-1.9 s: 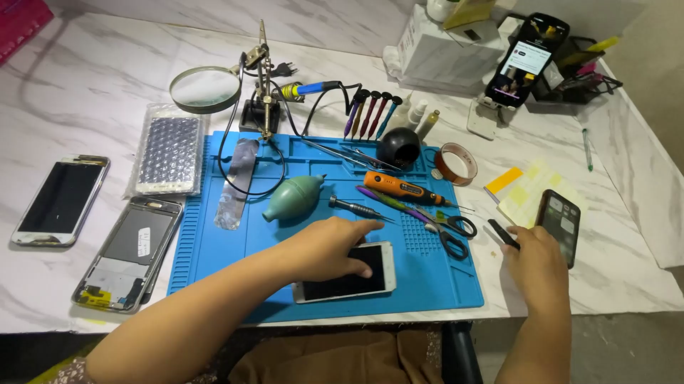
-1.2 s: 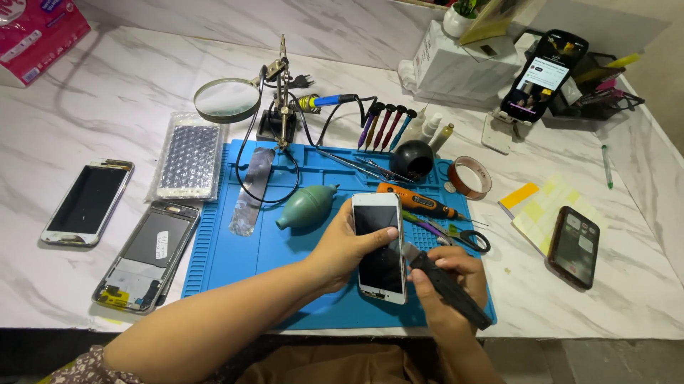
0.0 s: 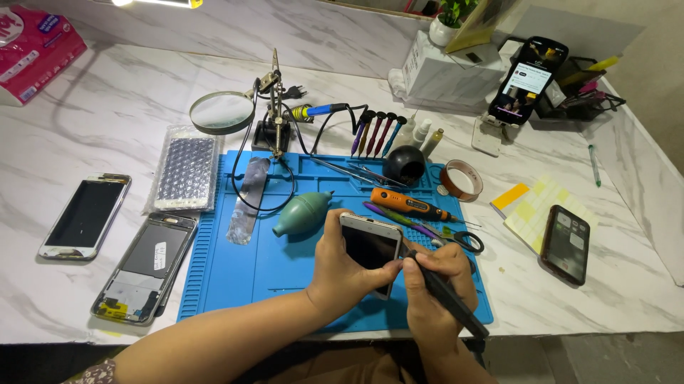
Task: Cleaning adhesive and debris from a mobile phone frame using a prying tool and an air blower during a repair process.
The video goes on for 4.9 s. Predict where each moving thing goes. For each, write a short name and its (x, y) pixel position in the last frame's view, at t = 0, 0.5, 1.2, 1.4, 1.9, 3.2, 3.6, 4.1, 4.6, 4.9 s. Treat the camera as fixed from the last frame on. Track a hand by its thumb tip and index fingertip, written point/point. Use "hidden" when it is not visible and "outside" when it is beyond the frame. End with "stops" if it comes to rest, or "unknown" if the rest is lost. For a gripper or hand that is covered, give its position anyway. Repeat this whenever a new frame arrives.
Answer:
white and gold Oppo smartphone: (371, 251) (369, 250) (384, 255) (384, 255) (388, 261) (386, 258) (388, 263) (389, 259) (391, 262) (392, 264)
black-handled prying tool: (444, 292) (431, 303) (474, 311) (472, 310) (474, 303) (466, 308) (469, 319) (432, 327) (464, 316) (471, 312)
left hand: (400, 261)/(360, 224) (398, 260)/(361, 225) (402, 279)/(373, 232) (401, 279)/(374, 234) (382, 270)/(374, 246) (396, 283)/(375, 238) (396, 283)/(375, 244) (394, 274)/(373, 242) (397, 286)/(379, 237) (397, 293)/(382, 242)
right hand: (410, 260)/(419, 262) (401, 270)/(409, 274) (438, 287)/(454, 288) (435, 289)/(452, 289) (427, 289)/(437, 285) (427, 287)/(448, 285) (429, 292)/(448, 291) (414, 295)/(421, 293) (426, 289)/(440, 286) (430, 292)/(443, 285)

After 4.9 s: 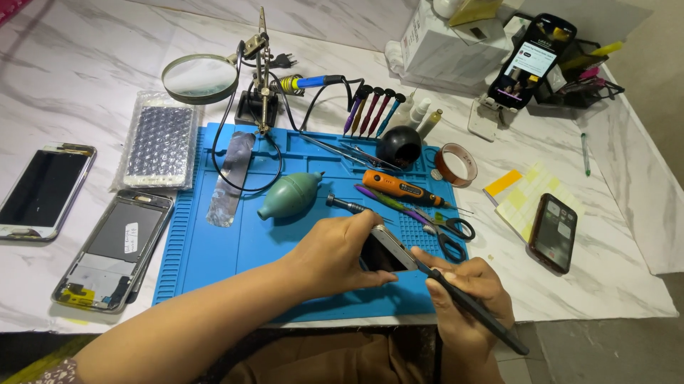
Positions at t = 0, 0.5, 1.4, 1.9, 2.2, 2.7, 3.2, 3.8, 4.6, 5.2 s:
white and gold Oppo smartphone: (387, 252) (386, 255) (361, 259) (353, 234) (350, 230) (350, 228) (360, 247) (406, 232) (385, 222) (367, 216)
black-handled prying tool: (471, 306) (469, 313) (464, 302) (454, 306) (434, 305) (439, 305) (389, 316) hidden hidden (519, 262)
left hand: (391, 282)/(377, 228) (389, 281)/(377, 233) (359, 221)/(414, 231) (336, 186)/(389, 191) (331, 183)/(384, 184) (324, 181)/(385, 184) (360, 198)/(371, 183) (386, 238)/(391, 230) (375, 208)/(375, 209) (379, 229)/(372, 191)
right hand: (428, 284)/(443, 277) (423, 288)/(442, 288) (436, 282)/(460, 279) (425, 283)/(449, 281) (403, 286)/(423, 281) (413, 285)/(428, 273) (373, 294)/(386, 293) (409, 235)/(428, 242) (358, 327)/(347, 325) (496, 271)/(502, 261)

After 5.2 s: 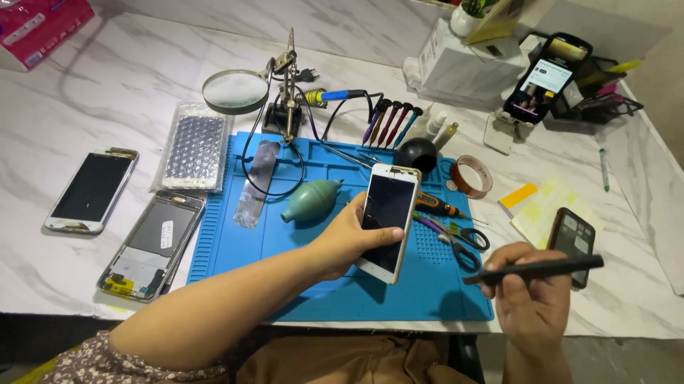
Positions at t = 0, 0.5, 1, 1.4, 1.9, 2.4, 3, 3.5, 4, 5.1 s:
white and gold Oppo smartphone: (387, 222) (387, 242) (385, 253) (384, 253) (350, 197) (377, 307) (394, 220) (422, 209) (420, 215) (418, 223)
black-handled prying tool: (534, 269) (466, 277) (459, 297) (442, 311) (434, 261) (374, 236) stops
left hand: (399, 233)/(391, 198) (405, 238)/(396, 211) (404, 240)/(393, 219) (402, 241)/(391, 224) (349, 166)/(339, 155) (393, 318)/(418, 276) (352, 228)/(362, 179) (94, 5)/outside (184, 9)/(179, 2) (157, 32)/(143, 32)
right hand: (511, 277)/(517, 268) (436, 247)/(459, 246) (425, 261)/(436, 256) (417, 266)/(425, 263) (409, 260)/(413, 275) (402, 254)/(388, 231) (375, 253)/(380, 209) (405, 234)/(424, 191) (407, 236)/(425, 204) (403, 245)/(421, 210)

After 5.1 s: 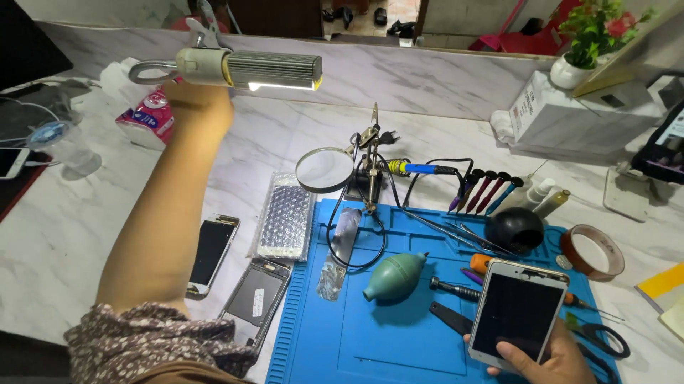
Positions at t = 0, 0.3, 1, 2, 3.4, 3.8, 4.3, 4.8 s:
white and gold Oppo smartphone: (517, 317) (512, 323) (552, 345) (466, 287) (446, 279) (451, 282) (451, 282) (447, 278)
SIM ejector pin on a blue cord: hidden (299, 171) (460, 274) hidden (495, 280) (500, 284) stops
left hand: (257, 127)/(247, 126) (299, 175)/(282, 193) (459, 264)/(468, 253) (454, 270)/(465, 284) (447, 250)/(455, 269) (452, 258)/(454, 273) (452, 254)/(455, 273) (447, 250)/(449, 267)
right hand: (499, 345)/(520, 300) (495, 354)/(510, 303) (529, 370)/(519, 304) (463, 298)/(459, 275) (498, 278)/(490, 277) (498, 283)/(495, 280) stops

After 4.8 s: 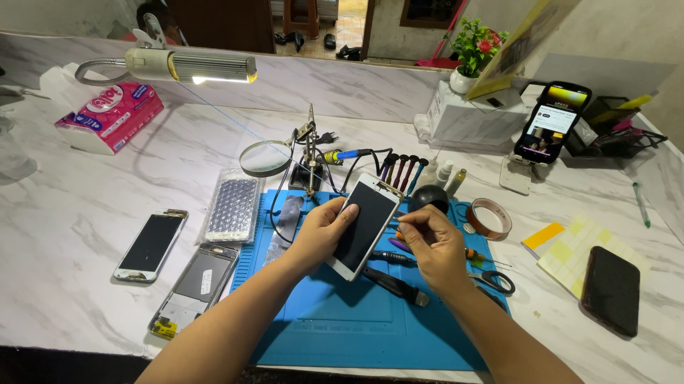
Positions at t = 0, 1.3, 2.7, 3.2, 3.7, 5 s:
white and gold Oppo smartphone: (362, 226) (360, 246) (370, 269) (360, 255) (347, 240) (358, 228)
black-handled prying tool: (395, 286) (395, 286) (395, 286) (395, 286) (395, 286) (411, 266)
SIM ejector pin on a blue cord: (395, 218) (353, 200) (171, 136) stops
small SIM card tray: hidden hidden hidden (400, 241) hidden (364, 306)
left hand: (360, 203)/(364, 218) (342, 244)/(342, 240) (381, 258)/(376, 245) (370, 243)/(372, 220) (356, 223)/(354, 192) (354, 212)/(353, 190)
right hand: (399, 222)/(395, 223) (356, 195)/(351, 195) (404, 250)/(399, 249) (405, 247)/(404, 250) (400, 257)/(402, 260) (407, 279)/(408, 275)

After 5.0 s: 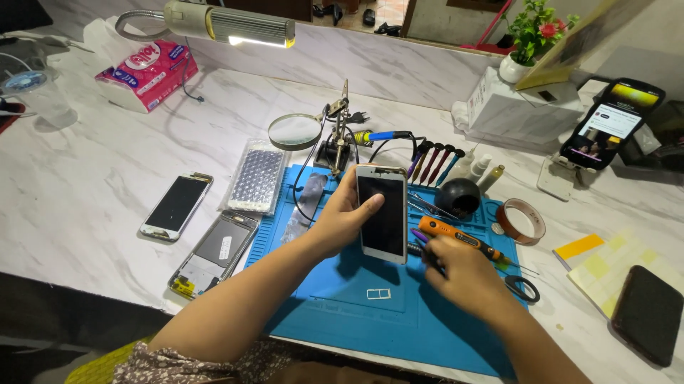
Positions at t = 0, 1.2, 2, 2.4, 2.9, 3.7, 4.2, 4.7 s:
white and gold Oppo smartphone: (383, 213) (395, 239) (399, 245) (398, 251) (413, 268) (401, 253) (404, 257) (401, 259)
black-handled prying tool: (432, 259) (470, 277) (443, 299) (488, 260) (487, 277) (477, 263) (444, 293) (487, 271)
left hand: (381, 196)/(383, 173) (409, 232)/(391, 206) (424, 254)/(386, 224) (430, 258)/(384, 223) (442, 284)/(403, 239) (429, 254)/(397, 221) (429, 260)/(395, 232) (435, 267)/(394, 232)
right hand: (426, 271)/(428, 268) (434, 256)/(444, 247) (426, 260)/(432, 262) (448, 242)/(458, 242) (458, 241)/(471, 246) (443, 247)/(453, 236) (427, 255)/(437, 260) (445, 251)/(456, 250)

